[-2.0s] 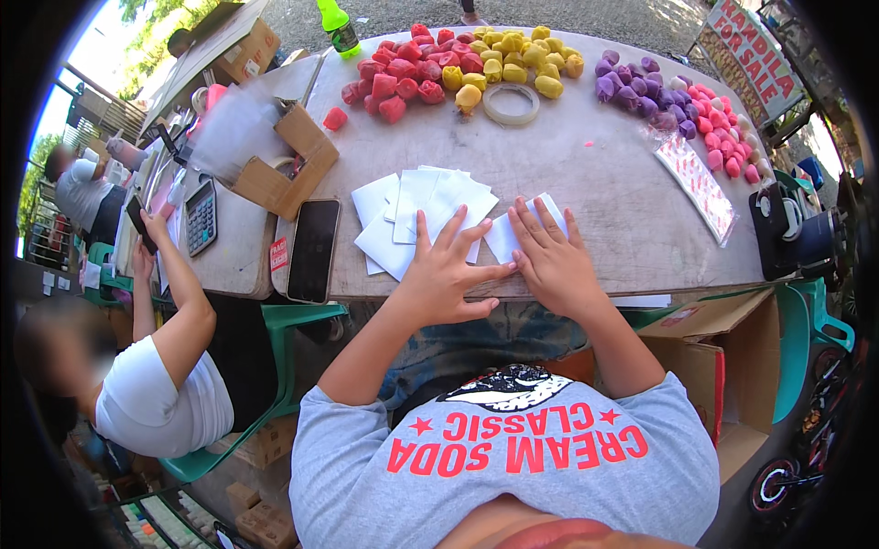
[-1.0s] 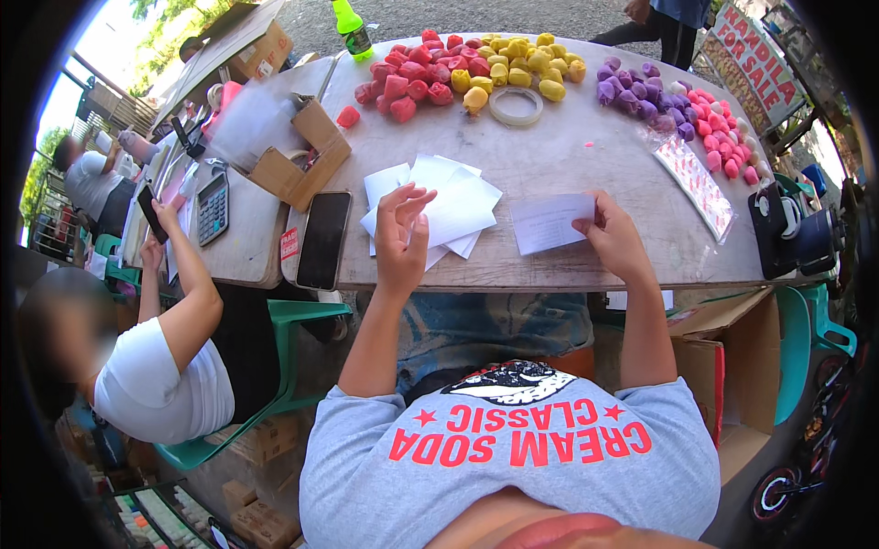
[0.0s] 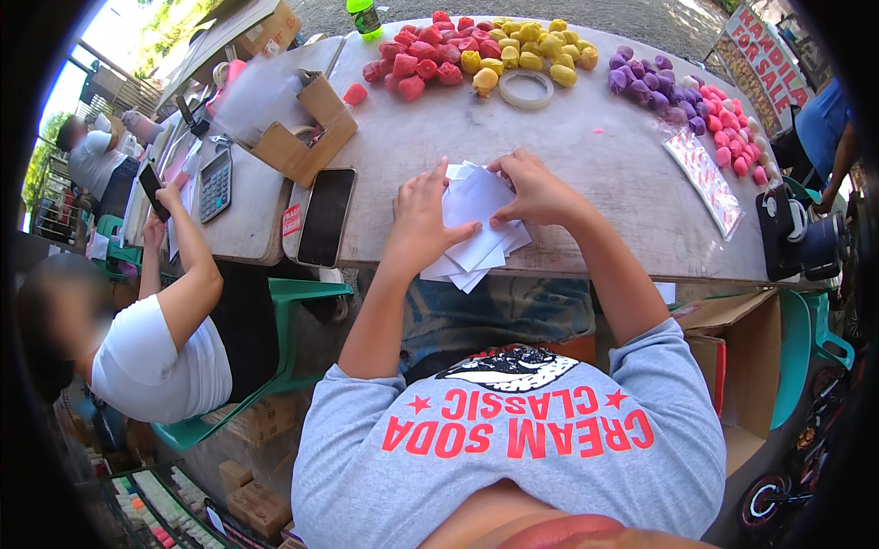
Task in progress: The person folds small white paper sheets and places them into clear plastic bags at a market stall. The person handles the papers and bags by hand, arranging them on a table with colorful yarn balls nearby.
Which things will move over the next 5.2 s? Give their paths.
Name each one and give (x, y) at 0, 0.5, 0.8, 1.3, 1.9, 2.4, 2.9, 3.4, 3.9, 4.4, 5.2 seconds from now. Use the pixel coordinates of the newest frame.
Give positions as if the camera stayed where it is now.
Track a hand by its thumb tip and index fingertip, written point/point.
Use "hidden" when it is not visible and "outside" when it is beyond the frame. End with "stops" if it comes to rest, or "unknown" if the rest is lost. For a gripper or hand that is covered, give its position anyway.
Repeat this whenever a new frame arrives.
stack of folded white papers: (474, 229) (480, 245) (485, 175) (502, 193) (495, 206) (493, 199) (494, 181) (486, 156) (393, 151) (411, 150) (411, 150)
black smartphone: (327, 217) (327, 217) (327, 217) (327, 217) (327, 217) (327, 217) (327, 217) (327, 217) (341, 184) (368, 187) (363, 195)
red-printed pack of plastic bags: (703, 180) (703, 180) (703, 180) (703, 180) (703, 180) (703, 180) (703, 180) (703, 180) (703, 180) (702, 182) (653, 194)
left hand: (469, 229)/(441, 156) (455, 201)/(437, 157) (408, 168)/(413, 138) (476, 188)/(476, 162) (458, 199)/(459, 184) (436, 191)/(431, 167) (440, 163)/(453, 148) (386, 163)/(356, 143) (361, 201)/(315, 172) (390, 180)/(364, 150) (587, 214)/(584, 201)
right hand: (496, 226)/(488, 162) (489, 228)/(484, 178) (503, 197)/(513, 159) (516, 211)/(538, 158) (507, 225)/(521, 182) (515, 217)/(524, 182) (513, 203)/(519, 162) (503, 171)/(514, 134) (407, 149)/(419, 112) (664, 170)/(688, 160) (610, 232)/(613, 226)

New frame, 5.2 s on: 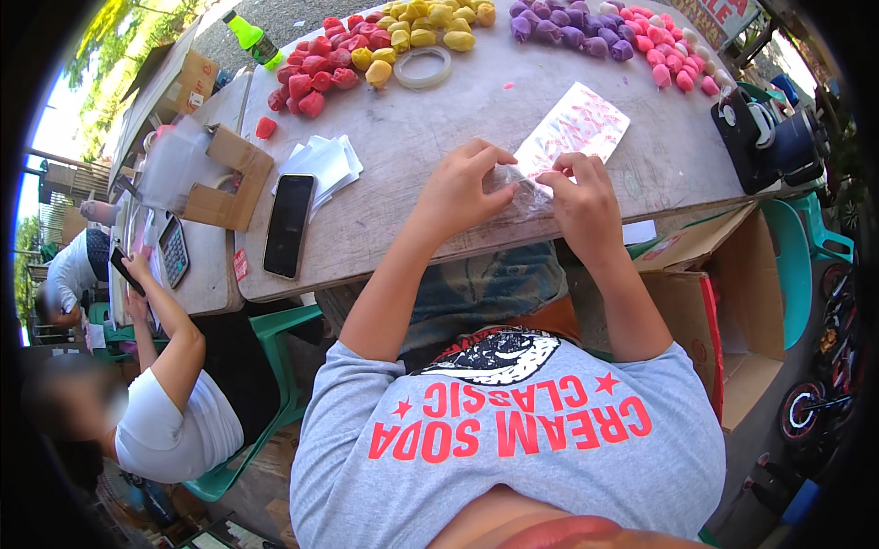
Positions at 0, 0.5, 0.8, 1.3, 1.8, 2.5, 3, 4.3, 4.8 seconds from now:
left hand: (514, 178)/(508, 165) (523, 167)/(516, 161) (526, 167)/(518, 161) (528, 168)/(520, 161) (524, 167)/(517, 160) (537, 184)/(520, 152) (528, 175)/(529, 160) (537, 204)/(543, 198) (532, 199)/(537, 188)
right hand: (546, 189)/(547, 183) (542, 186)/(545, 176) (543, 178)/(547, 170) (544, 176)/(548, 170) (546, 183)/(548, 175) (541, 183)/(550, 174) (553, 179)/(555, 174) (567, 217)/(563, 193) (563, 209)/(557, 188)

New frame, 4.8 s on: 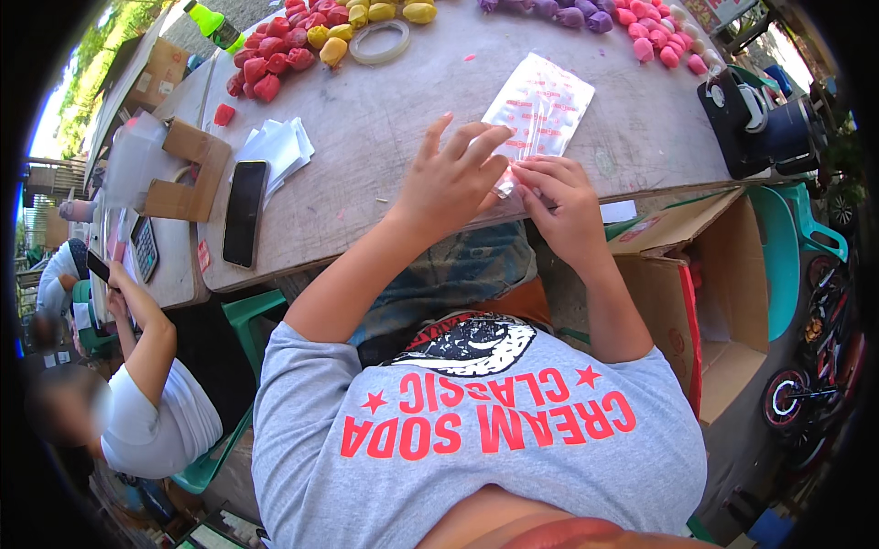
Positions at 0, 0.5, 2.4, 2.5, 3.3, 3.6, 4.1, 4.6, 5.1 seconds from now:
red-printed pack of plastic bags: (537, 114) (538, 112) (569, 112) stops
bunch of clear plastic bags: hidden (477, 189) (345, 201) (347, 198) (346, 203) (348, 202) (338, 198) stops
folded white paper sheet: hidden hidden hidden hidden (283, 158) (264, 150) (417, 167) (411, 148) (396, 161)
left hand: (492, 178)/(497, 166) (429, 196)/(438, 190) (396, 192)/(374, 174) (396, 200)/(375, 180) (368, 207)/(361, 202) (367, 206)/(359, 199) (379, 208)/(366, 200) (388, 212)/(374, 205) (392, 210)/(382, 205)
right hand: (526, 189)/(519, 165) (537, 161)/(534, 146) (392, 178)/(398, 135) (388, 180)/(398, 142) (320, 156)/(313, 154) (299, 122)/(291, 118) (446, 123)/(445, 119) (438, 103)/(436, 97) (444, 123)/(438, 115)

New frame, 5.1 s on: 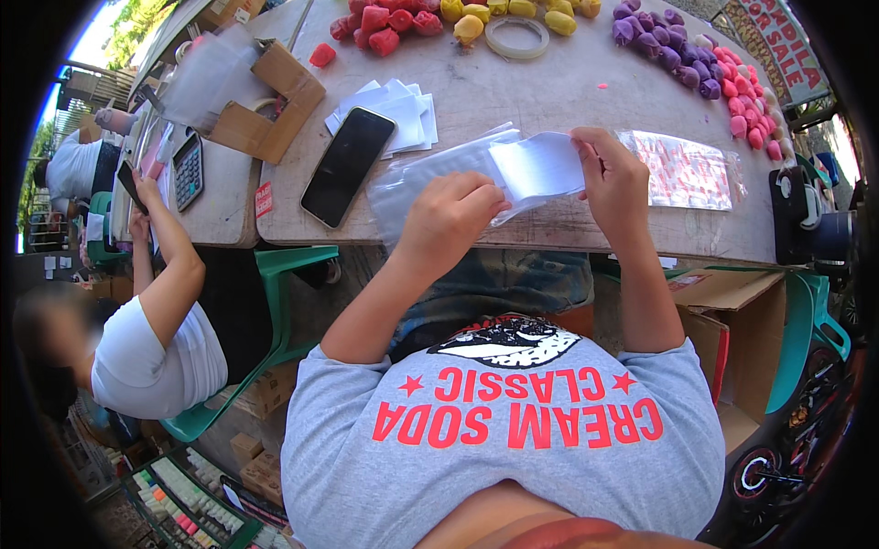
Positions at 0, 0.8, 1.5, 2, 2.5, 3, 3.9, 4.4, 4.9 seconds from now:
folded white paper sheet: (537, 167) (554, 169) (514, 194) (455, 222) (443, 221) stops
folded white paper sheet: hidden hidden hidden hidden hidden hidden (401, 108) (393, 95) (415, 40)
left hand: (503, 209)/(495, 201) (510, 224)/(507, 214) (516, 210)/(510, 205) (493, 162)/(485, 132) (494, 172)/(486, 166) (512, 194)/(503, 170) (501, 189)/(494, 183) (508, 187)/(500, 182) (512, 182)/(500, 178)
right hand: (577, 143)/(572, 133) (593, 144)/(585, 132) (533, 182)/(539, 174) (499, 199)/(494, 187) (509, 186)/(507, 154) (509, 173)/(532, 144) (406, 100)/(408, 91) (403, 87)/(401, 69) (436, 24)/outside

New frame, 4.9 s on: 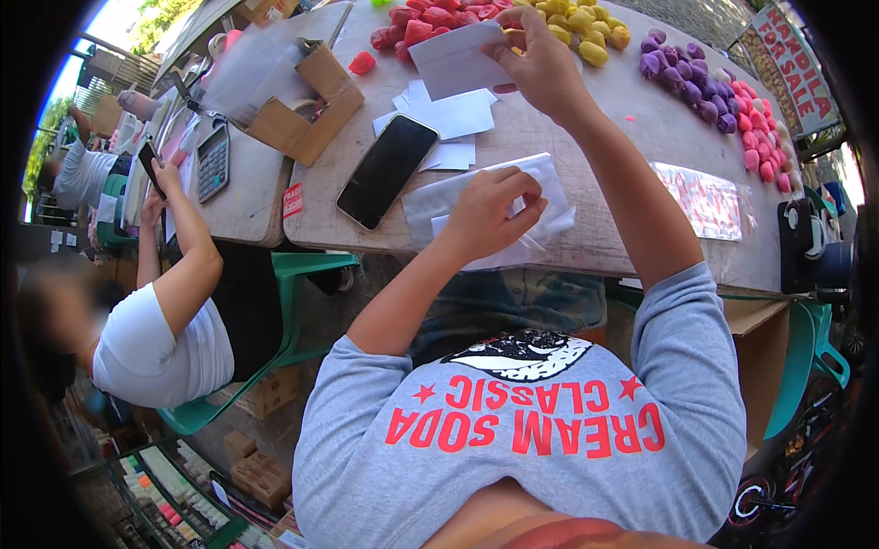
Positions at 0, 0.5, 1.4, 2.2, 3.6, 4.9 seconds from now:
folded white paper sheet: (460, 60) (593, 189) (546, 199) (532, 203) (522, 232) (515, 227)
left hand: (543, 205)/(532, 201) (541, 202)/(529, 198) (547, 220)/(540, 215) (547, 233)/(541, 229) (537, 192)/(520, 204) (521, 178)/(509, 192)
right hand: (482, 47)/(493, 22) (620, 199)/(626, 181) (570, 205)/(571, 189) (548, 211)/(548, 203) (531, 203)/(548, 154) (473, 118)/(481, 95)

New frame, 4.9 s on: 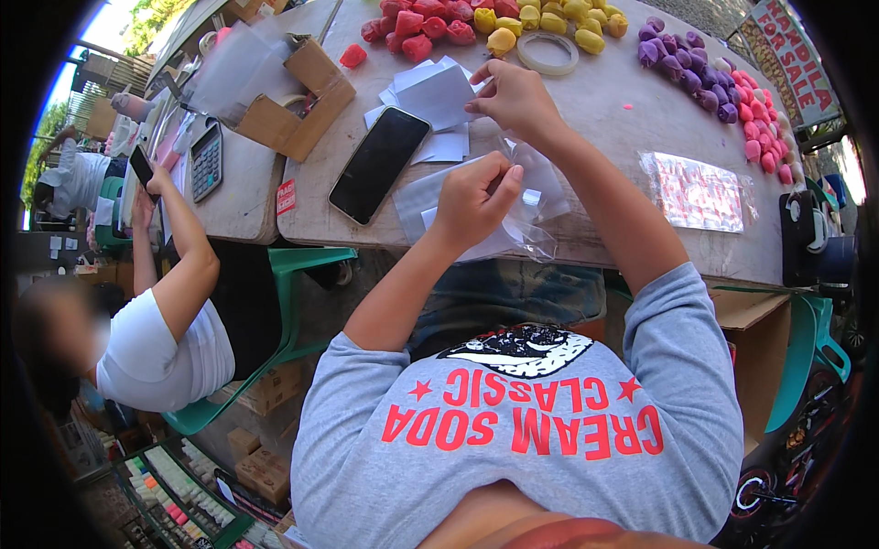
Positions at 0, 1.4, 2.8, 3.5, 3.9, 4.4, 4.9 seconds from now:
folded white paper sheet: (439, 96) (565, 184) (513, 186) (501, 227) (520, 239) (507, 227) (501, 217)
left hand: (516, 169)/(504, 183) (527, 177)/(511, 186) (543, 231)/(533, 219) (494, 172)/(507, 182) (533, 188)/(515, 198) (502, 166)/(486, 190) (480, 149)/(472, 173)
right hand: (466, 108)/(475, 85) (583, 222)/(590, 226) (538, 200)/(542, 183) (550, 186)/(538, 154) (537, 195)/(553, 138) (512, 140)/(515, 109) (480, 91)/(488, 71)

